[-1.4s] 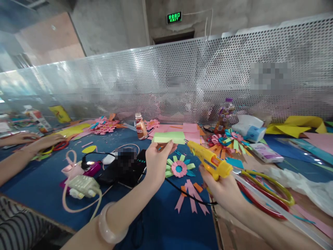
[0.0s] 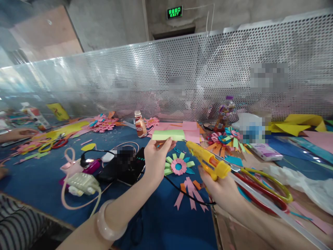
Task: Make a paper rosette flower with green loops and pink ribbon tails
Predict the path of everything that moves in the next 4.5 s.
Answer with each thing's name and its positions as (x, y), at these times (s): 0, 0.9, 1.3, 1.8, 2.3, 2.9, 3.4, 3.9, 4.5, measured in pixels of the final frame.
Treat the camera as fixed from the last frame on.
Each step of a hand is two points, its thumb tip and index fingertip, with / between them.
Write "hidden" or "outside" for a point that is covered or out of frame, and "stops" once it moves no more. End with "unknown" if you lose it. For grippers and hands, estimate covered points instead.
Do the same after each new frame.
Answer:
yellow hot glue gun: (208, 161) (206, 161) (204, 160) (203, 160) (200, 151) (148, 137) (130, 138) (107, 139) (107, 139)
light green paper strip: (162, 138) (162, 138) (163, 137) (163, 137) (155, 129) (127, 117) (142, 120) (148, 120) (193, 170)
left hand: (171, 138)/(169, 138) (172, 138)/(169, 138) (172, 138)/(169, 137) (172, 138)/(169, 138) (160, 130)/(157, 130) (133, 116)/(130, 117) (148, 122)/(145, 122) (150, 123)/(149, 120) (194, 169)/(200, 170)
right hand: (200, 169)/(205, 177) (199, 168)/(204, 178) (199, 167)/(203, 177) (199, 167)/(204, 178) (197, 160)/(198, 160) (135, 137)/(135, 138) unknown

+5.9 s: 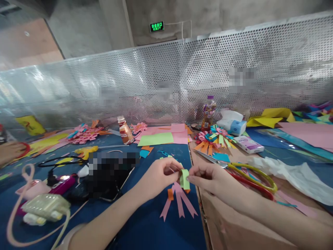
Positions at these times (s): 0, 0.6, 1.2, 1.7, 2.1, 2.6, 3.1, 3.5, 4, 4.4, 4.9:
light green paper strip: (185, 178) (184, 179) (185, 178) (185, 178) (185, 178) (185, 178) (185, 178) (185, 178) (184, 176) (189, 182) (196, 197)
left hand: (184, 174)/(183, 172) (184, 174)/(184, 172) (185, 175)/(183, 172) (185, 175)/(184, 172) (185, 175)/(185, 172) (185, 174)/(185, 172) (183, 175)/(190, 169) (182, 176)/(190, 167) (181, 173)/(189, 165) (188, 179)/(193, 169) (195, 189)/(199, 183)
right hand: (185, 178)/(189, 180) (186, 178)/(189, 183) (186, 177)/(187, 181) (186, 179)/(188, 182) (185, 178)/(189, 183) (185, 178)/(189, 183) (186, 177)/(189, 183) (186, 178)/(189, 183) (194, 176)/(191, 170) (197, 189)/(190, 186) (205, 205)/(203, 197)

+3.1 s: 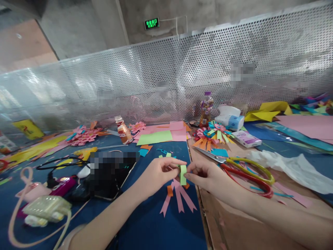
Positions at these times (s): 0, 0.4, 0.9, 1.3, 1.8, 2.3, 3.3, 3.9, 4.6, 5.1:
light green paper strip: (183, 174) (183, 175) (182, 172) (186, 178) (194, 192) (201, 202) (201, 201) (201, 193) (204, 198) (203, 201)
left hand: (181, 172)/(188, 165) (180, 172)/(188, 164) (179, 170)/(187, 161) (186, 175)/(191, 165) (193, 184)/(197, 179) (198, 191)/(203, 187) (199, 193)/(204, 187) (192, 196)/(206, 183) (207, 213)/(206, 192) (206, 214)/(208, 196)
right hand: (184, 174)/(187, 179) (184, 174)/(187, 179) (192, 172)/(189, 166) (195, 184)/(188, 181) (203, 200)/(200, 192) (207, 199)/(200, 201) (206, 205)/(199, 203) (206, 192)/(203, 195) (209, 195)/(204, 199) (208, 198)/(203, 203)

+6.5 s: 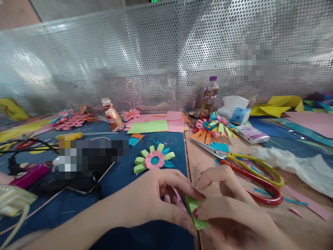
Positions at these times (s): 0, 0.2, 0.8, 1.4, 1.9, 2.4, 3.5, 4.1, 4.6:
light green paper strip: (196, 212) (196, 212) (196, 213) (194, 209) (190, 208) (190, 211) (190, 204) stops
left hand: (201, 237)/(207, 204) (198, 233)/(201, 198) (199, 238)/(202, 200) (198, 219)/(194, 200) (197, 225)/(188, 202) (199, 228)/(188, 206) (193, 219)/(190, 202) (193, 220)/(191, 204) (190, 219)/(190, 205)
right hand: (201, 211)/(198, 220) (203, 210)/(201, 222) (205, 211)/(197, 223) (204, 208)/(201, 219) (206, 208)/(205, 214) (203, 211)/(206, 219) (210, 207)/(209, 213) (210, 208)/(208, 212) (208, 206)/(208, 214)

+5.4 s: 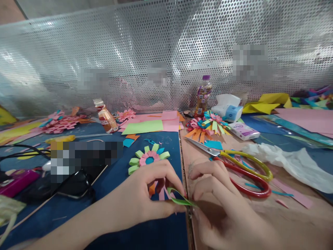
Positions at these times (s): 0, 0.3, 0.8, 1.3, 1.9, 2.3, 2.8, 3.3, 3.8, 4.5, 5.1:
light green paper strip: (182, 199) (181, 193) (184, 195) (183, 192) (182, 190) (182, 190) (181, 189) (179, 181) (184, 198) (185, 192) (185, 191)
left hand: (181, 210)/(181, 196) (185, 204)/(181, 191) (187, 203)/(189, 188) (182, 197)/(189, 180) (179, 191)/(188, 177) (179, 192)/(190, 179) (179, 190)/(189, 175) (178, 183)/(184, 168) (178, 194)/(195, 192) (168, 173)/(182, 167) (180, 188)/(171, 188)
right hand: (201, 204)/(196, 204) (202, 206)/(197, 201) (201, 206)/(197, 204) (198, 202)/(195, 204) (199, 198)/(194, 202) (199, 195)/(195, 201) (199, 194)/(194, 198) (190, 197)/(193, 186) (185, 246)/(192, 195) (191, 197)/(192, 192) (191, 195)/(187, 191)

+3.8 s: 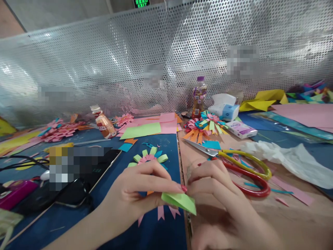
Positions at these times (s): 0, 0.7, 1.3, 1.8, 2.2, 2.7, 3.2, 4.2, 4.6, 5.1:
light green paper strip: (180, 202) (182, 196) (182, 195) (173, 170) (173, 170) (173, 169) (171, 168) (173, 172) (173, 171) (179, 182)
left hand: (173, 198)/(189, 195) (164, 177)/(178, 170) (177, 192)/(168, 193) (168, 171)/(159, 177) (169, 171)/(161, 177) (168, 170)/(162, 175) (167, 169)/(161, 176) (171, 173)/(164, 178) (169, 172)/(163, 177) (176, 184)/(171, 187)
right hand: outside/(188, 198) (188, 201)/(188, 196) (188, 199)/(184, 195) (201, 192)/(182, 166) (205, 198)/(179, 167) (201, 190)/(184, 163) (204, 195)/(178, 166) (197, 196)/(175, 166) (193, 187)/(178, 159) (186, 176)/(191, 192)

